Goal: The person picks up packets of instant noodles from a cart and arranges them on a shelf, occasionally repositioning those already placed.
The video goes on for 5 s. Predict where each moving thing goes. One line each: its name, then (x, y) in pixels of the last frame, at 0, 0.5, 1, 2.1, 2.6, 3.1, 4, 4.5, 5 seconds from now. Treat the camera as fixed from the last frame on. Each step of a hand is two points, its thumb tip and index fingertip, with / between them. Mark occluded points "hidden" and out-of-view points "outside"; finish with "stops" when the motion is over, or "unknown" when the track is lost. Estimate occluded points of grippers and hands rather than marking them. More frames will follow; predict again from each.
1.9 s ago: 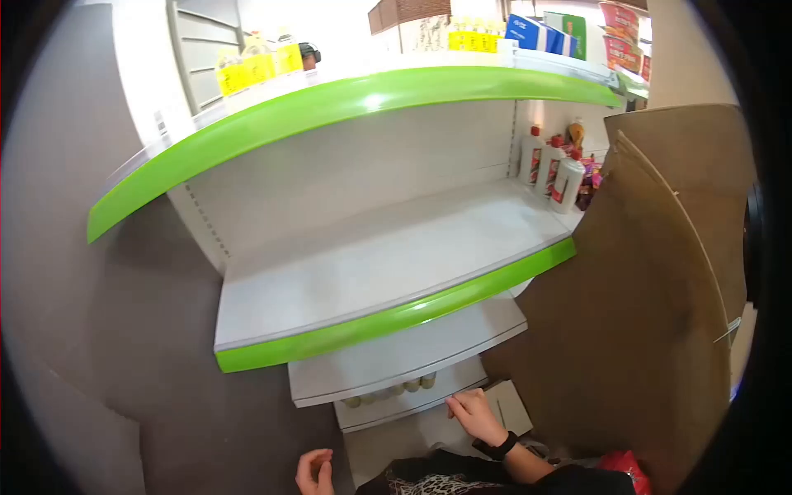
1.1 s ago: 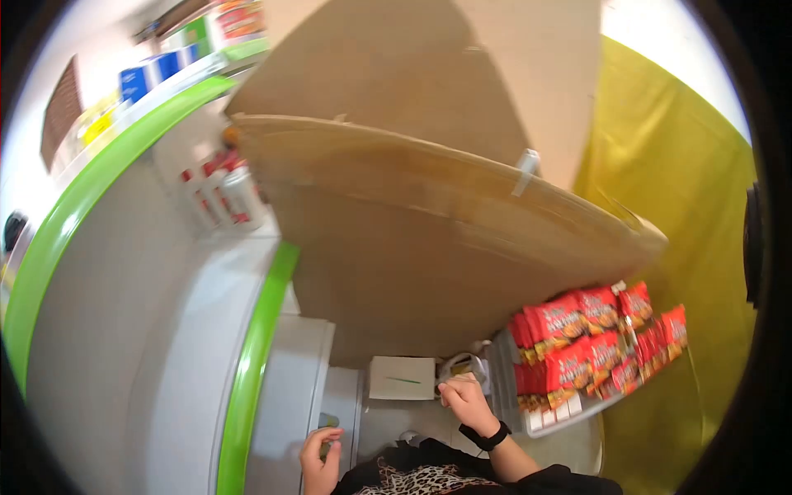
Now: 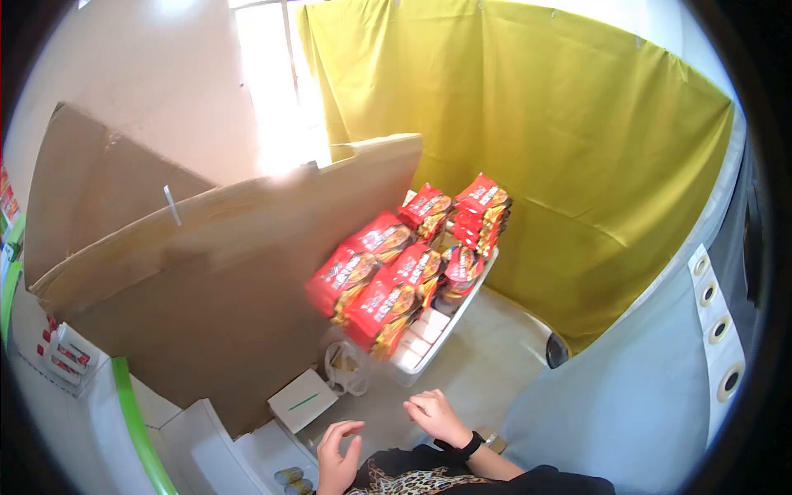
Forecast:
red instant noodle packet: (484, 198) (484, 198) (484, 198) (484, 198) (484, 201) (485, 202) (492, 373) (478, 458) outside
left hand: (357, 438)/(361, 426) (492, 358)/(493, 345) (518, 317)/(519, 306) (486, 225)/(478, 221) (486, 220)/(482, 226) (487, 223)/(481, 224) (510, 414)/(500, 407) (510, 482)/(507, 471) outside
right hand: (409, 405)/(417, 412) (545, 336)/(546, 348) (555, 325)/(554, 335) (517, 197)/(517, 191) (508, 196)/(508, 197) (508, 191)/(508, 192) (504, 318)/(502, 316) (462, 411)/(466, 412) (365, 458)/(368, 464)

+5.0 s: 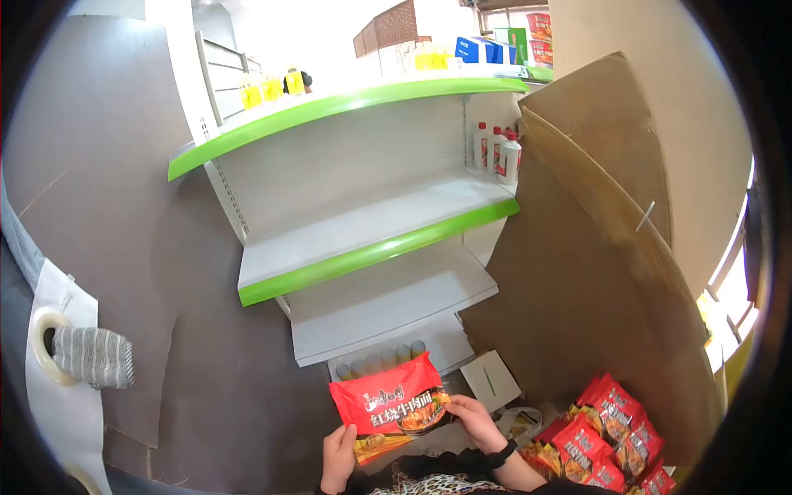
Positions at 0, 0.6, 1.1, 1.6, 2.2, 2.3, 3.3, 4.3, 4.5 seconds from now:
red instant noodle packet: (391, 407) (442, 360) (423, 297) (402, 303) (354, 347) (348, 349) (305, 354) (316, 333) (316, 333)
left hand: (354, 428)/(363, 431) (409, 367)/(410, 371) (390, 301)/(392, 303) (373, 303)/(373, 311) (331, 353)/(338, 357) (326, 354)/(333, 357) (336, 351)/(326, 337) (363, 377)/(363, 377) (380, 384)/(380, 384)
right hand: (450, 405)/(442, 407) (488, 367)/(483, 368) (467, 307)/(463, 309) (438, 309)/(435, 311) (377, 338)/(376, 339) (369, 340)/(369, 339) (401, 348)/(401, 350) (458, 376)/(459, 374) (484, 397)/(486, 393)

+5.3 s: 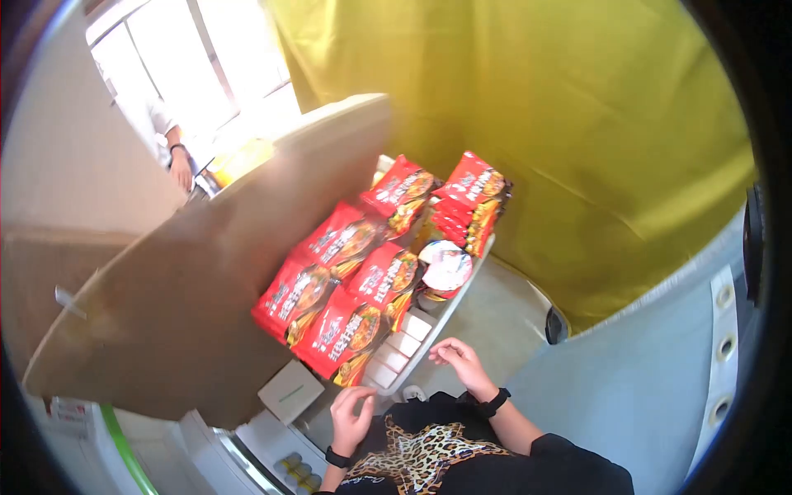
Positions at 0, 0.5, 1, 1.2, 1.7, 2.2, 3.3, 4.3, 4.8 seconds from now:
red instant noodle packet: (476, 183) (476, 183) (476, 183) (476, 183) (476, 183) (475, 186) (495, 211) (541, 439) (536, 471)
left hand: (369, 397)/(371, 392) (399, 375)/(404, 370) (476, 323)/(482, 318) (521, 293)/(524, 284) (495, 250)/(489, 239) (464, 205)/(462, 214) (503, 246)/(501, 249) (564, 463)/(561, 463) (564, 479)/(561, 478)
right hand: (440, 351)/(433, 351) (447, 349)/(441, 348) (510, 301)/(503, 300) (557, 275)/(552, 275) (550, 249)/(544, 251) (524, 187)/(519, 188) (510, 183)/(510, 183) (537, 393)/(537, 389) (527, 454)/(527, 443)

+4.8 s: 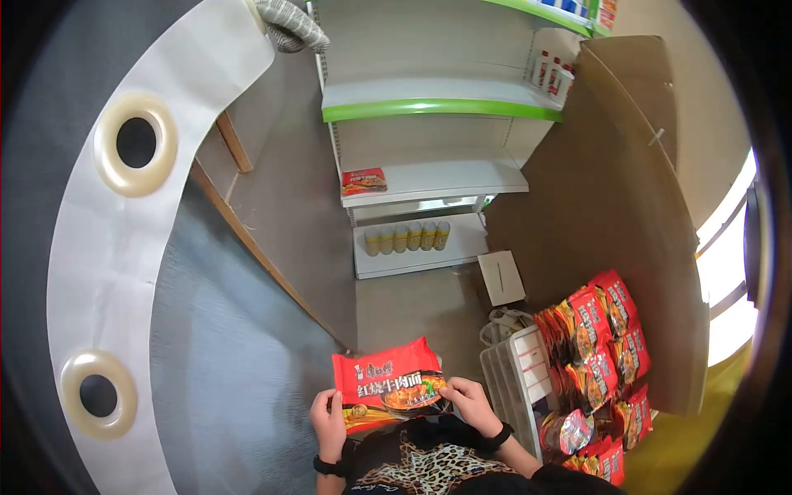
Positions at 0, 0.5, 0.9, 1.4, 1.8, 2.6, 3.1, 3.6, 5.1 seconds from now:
red instant noodle packet: (390, 385) (400, 276) (442, 225) (448, 173) (420, 136) (413, 167) hidden hidden hidden
left hand: (337, 395)/(337, 394) (345, 313)/(345, 315) (388, 259)/(388, 263) (406, 192)/(404, 195) (390, 161)/(388, 165) (389, 185)/(389, 188) (397, 179)/(395, 180) (408, 182)/(407, 175) (520, 315)/(514, 322)
right hand: (444, 389)/(448, 397) (449, 283)/(451, 297) (478, 250)/(476, 262) (475, 213)/(478, 222) (450, 170)/(452, 173) (437, 185)/(436, 188) (428, 184)/(426, 184) (434, 202)/(433, 207) (531, 361)/(522, 367)

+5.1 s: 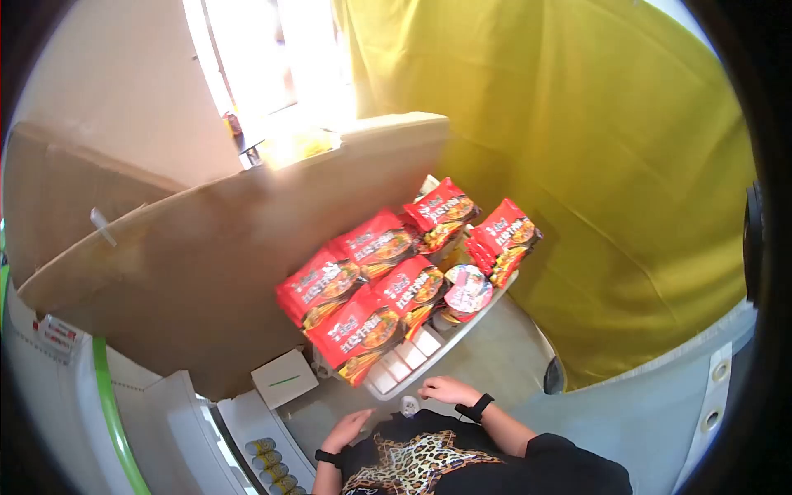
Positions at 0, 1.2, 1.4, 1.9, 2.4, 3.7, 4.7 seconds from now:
red instant noodle packet: (507, 231) (507, 231) (507, 231) (507, 231) (507, 231) (509, 241) (493, 416)
left hand: (368, 414)/(370, 411) (447, 372)/(451, 361) (491, 358)/(492, 344) (536, 329)/(528, 311) (511, 272)/(507, 262) (501, 262)/(496, 266) (499, 460)/(494, 458)
right hand: (420, 392)/(423, 392) (480, 379)/(478, 377) (518, 357)/(514, 354) (560, 353)/(555, 353) (557, 305)/(552, 304) (530, 227)/(532, 228) (510, 364)/(511, 362)

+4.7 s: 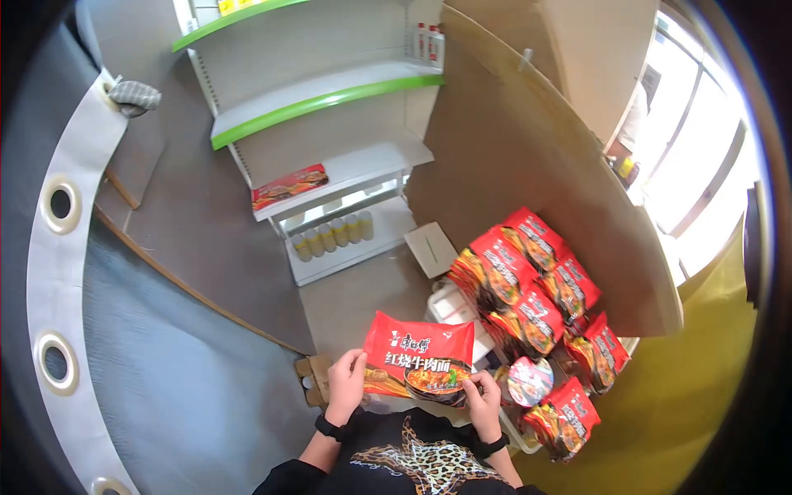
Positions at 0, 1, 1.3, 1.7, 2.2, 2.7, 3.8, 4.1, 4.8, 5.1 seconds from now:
red instant noodle packet: (417, 360) (282, 290) (288, 233) (308, 213) (307, 185) (286, 182) hidden hidden (270, 186) (270, 186)
left hand: (365, 357)/(366, 356) (247, 312)/(251, 312) (251, 253)/(255, 255) (274, 229)/(277, 230) (275, 194)/(276, 197) (261, 190)/(262, 194) (264, 192)/(260, 192) (270, 195)/(266, 195) (295, 201)/(290, 191) (356, 211)/(360, 203)
right hand: (467, 383)/(468, 386) (322, 278)/(323, 283) (329, 221)/(330, 227) (346, 202)/(346, 205) (339, 177)/(338, 181) (308, 174)/(309, 178) (318, 203)/(320, 206) (361, 221)/(365, 226) (380, 235)/(381, 237) (417, 264)/(420, 264)

